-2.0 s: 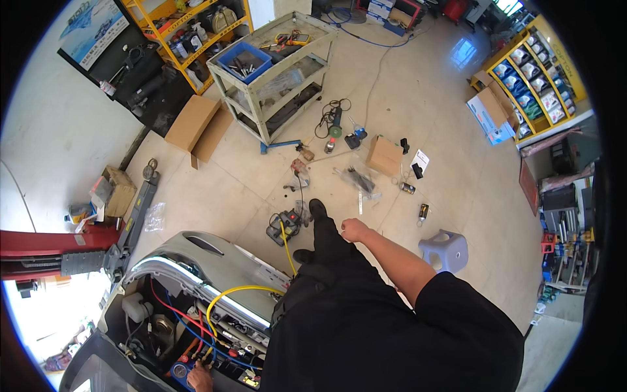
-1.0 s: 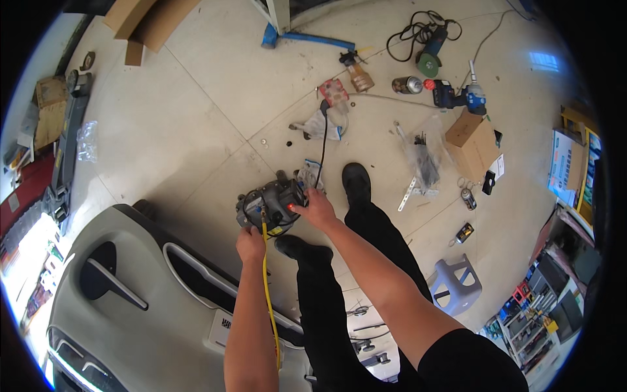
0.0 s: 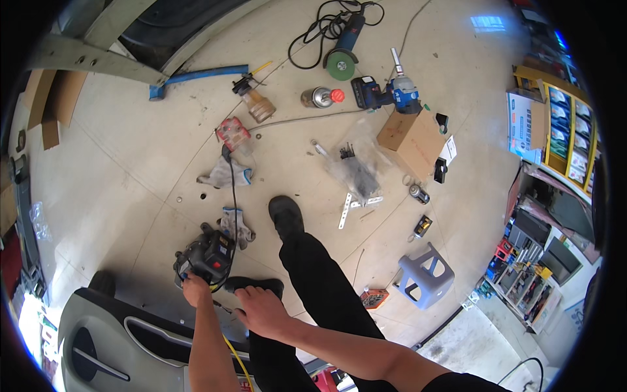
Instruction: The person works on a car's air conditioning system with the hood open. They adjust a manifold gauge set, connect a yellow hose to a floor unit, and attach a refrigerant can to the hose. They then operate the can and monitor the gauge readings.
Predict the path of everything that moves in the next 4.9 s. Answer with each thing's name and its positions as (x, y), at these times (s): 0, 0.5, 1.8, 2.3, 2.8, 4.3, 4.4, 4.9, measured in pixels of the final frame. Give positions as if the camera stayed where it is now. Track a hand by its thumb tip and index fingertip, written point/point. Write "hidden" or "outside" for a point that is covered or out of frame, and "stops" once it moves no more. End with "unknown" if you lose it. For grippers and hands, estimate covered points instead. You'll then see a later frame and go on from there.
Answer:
yellow charging hose: (238, 361) (239, 351) (218, 284) (216, 285) (193, 288) (188, 299) (197, 312) (262, 376)
left hand: (188, 269)/(190, 279) (190, 269)/(191, 279) (193, 268)/(194, 279) (193, 266)/(196, 276) (194, 283)/(196, 287) (188, 298)/(189, 293) (195, 309)/(196, 304) (244, 317)/(242, 315)
right hand: (241, 312)/(242, 297) (246, 303)/(251, 291) (246, 309)/(248, 295) (247, 311)/(248, 296) (243, 302)/(245, 289) (272, 265)/(268, 259) (230, 274)/(225, 267) (204, 269)/(199, 263)

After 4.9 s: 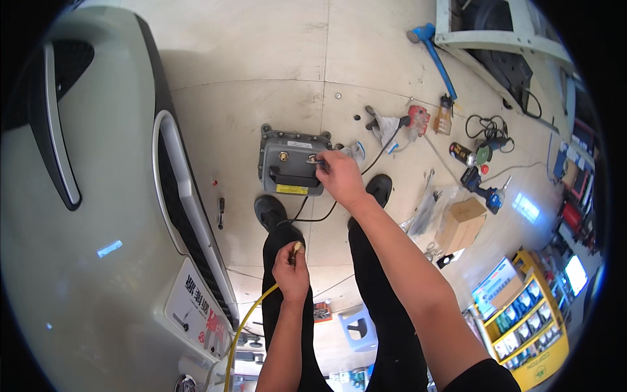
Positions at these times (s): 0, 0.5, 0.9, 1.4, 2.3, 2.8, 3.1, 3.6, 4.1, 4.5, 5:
yellow charging hose: (241, 325) (246, 318) (253, 318) (252, 320) (261, 308) (264, 304) (258, 307) (258, 306) (260, 309) (274, 310) (291, 288)
left hand: (299, 247)/(295, 243) (307, 239)/(302, 235) (317, 236)/(312, 231) (326, 232)/(319, 225) (319, 230)/(314, 224) (321, 225)/(315, 219) (315, 225)/(310, 219) (307, 224)/(303, 219) (304, 226)/(299, 219) (307, 218)/(302, 211) (337, 222)/(339, 220)
right hand: (319, 168)/(320, 159) (320, 170)/(320, 164) (319, 170)/(319, 167) (319, 164)/(320, 160) (306, 163)/(318, 164) (307, 162)/(314, 165) (309, 160)/(318, 161) (311, 164)/(316, 160) (336, 168)/(346, 167) (339, 174)/(351, 166) (469, 172)/(474, 167)

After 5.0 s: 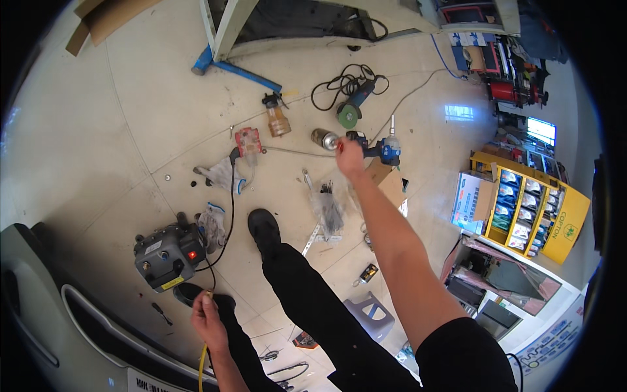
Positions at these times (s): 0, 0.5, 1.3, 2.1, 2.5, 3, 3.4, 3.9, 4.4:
black refrigerant can: (324, 139) outside hidden hidden hidden hidden hidden hidden hidden

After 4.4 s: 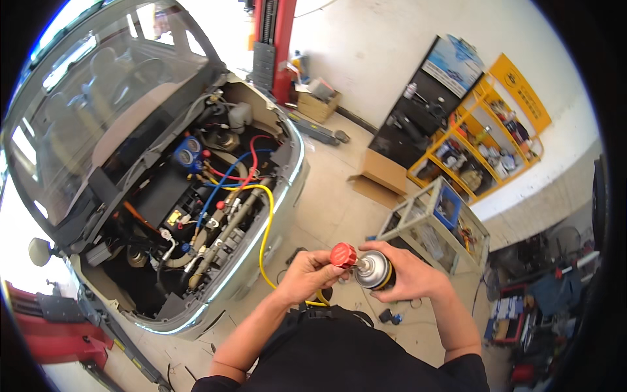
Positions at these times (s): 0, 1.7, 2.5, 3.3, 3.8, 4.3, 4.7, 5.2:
yellow charging hose: (265, 240) (319, 230) (305, 244) (352, 231) (289, 249) (284, 237) (268, 241) (285, 229)
black refrigerant can: (376, 271) (409, 302) (435, 257) (464, 322) (440, 266) (359, 288) (332, 281) (361, 262)
can tap valve with red knob: (345, 258) hidden (412, 305) (479, 270) (426, 288) (300, 260) (287, 271) (292, 252)
left hand: (343, 267)/(351, 263) (346, 289)/(351, 289) (390, 305)/(392, 298) (465, 299)/(466, 282) (415, 287)/(411, 283) (336, 274)/(324, 278) (316, 269)/(306, 282) (315, 243)/(315, 260)
right hand: (375, 294)/(366, 249) (379, 313)/(379, 261) (404, 287)/(425, 234) (467, 345)/(448, 310) (432, 279)/(435, 256) (355, 310)/(347, 277) (334, 301)/(339, 264) (389, 267)/(380, 245)

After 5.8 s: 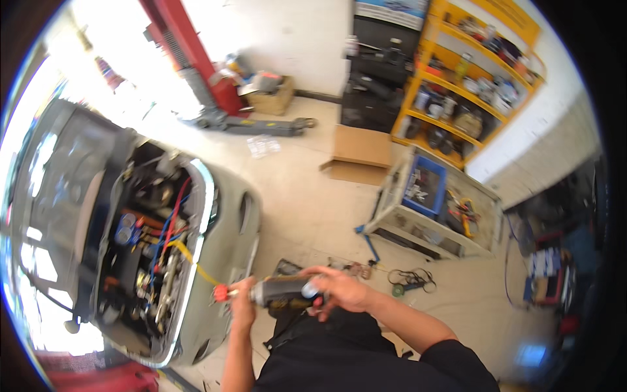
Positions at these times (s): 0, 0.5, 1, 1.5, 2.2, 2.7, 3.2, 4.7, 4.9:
yellow charging hose: (201, 269) (281, 295) (268, 291) (263, 291) (186, 308) (151, 288) (174, 303) (331, 343) (330, 343)
black refrigerant can: (286, 292) (346, 261) (479, 229) (486, 221) hidden hidden hidden hidden hidden
can tap valve with red knob: (224, 293) (222, 279) (203, 301) (186, 336) (136, 355) (121, 340) (125, 283) (343, 308) (337, 317)
left hand: (240, 281)/(251, 285) (228, 258)/(241, 276) (186, 295)/(208, 299) (179, 337)/(186, 334) (135, 358)/(133, 352) (120, 340)/(121, 339) (124, 279)/(129, 290) (344, 308)/(339, 312) (338, 315)/(337, 319)
right hand: (313, 286)/(300, 278) (355, 264)/(345, 246) (480, 224)/(477, 234) (396, 272)/(403, 268) (142, 362)/(133, 352) (129, 332)/(126, 325) (342, 348)/(346, 347) (351, 380)/(355, 379) (359, 374)/(364, 374)

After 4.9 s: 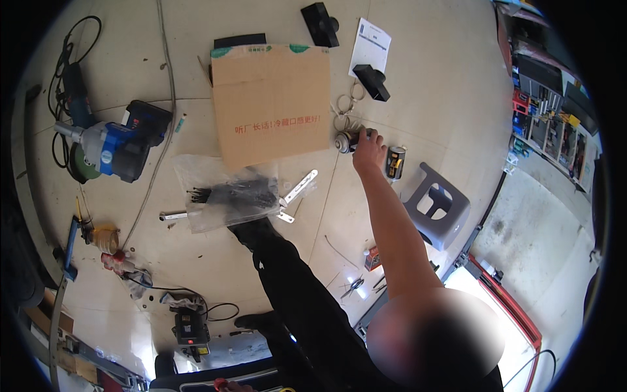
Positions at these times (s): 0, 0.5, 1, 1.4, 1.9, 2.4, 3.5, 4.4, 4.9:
black refrigerant can: (353, 141) (290, 379) hidden hidden hidden hidden hidden hidden hidden
can tap valve with red knob: (223, 385) outside hidden hidden outside outside outside outside outside
left hand: (218, 387)/(228, 389) outside unknown
right hand: (364, 146)/(367, 133) (302, 388)/(301, 356) unknown

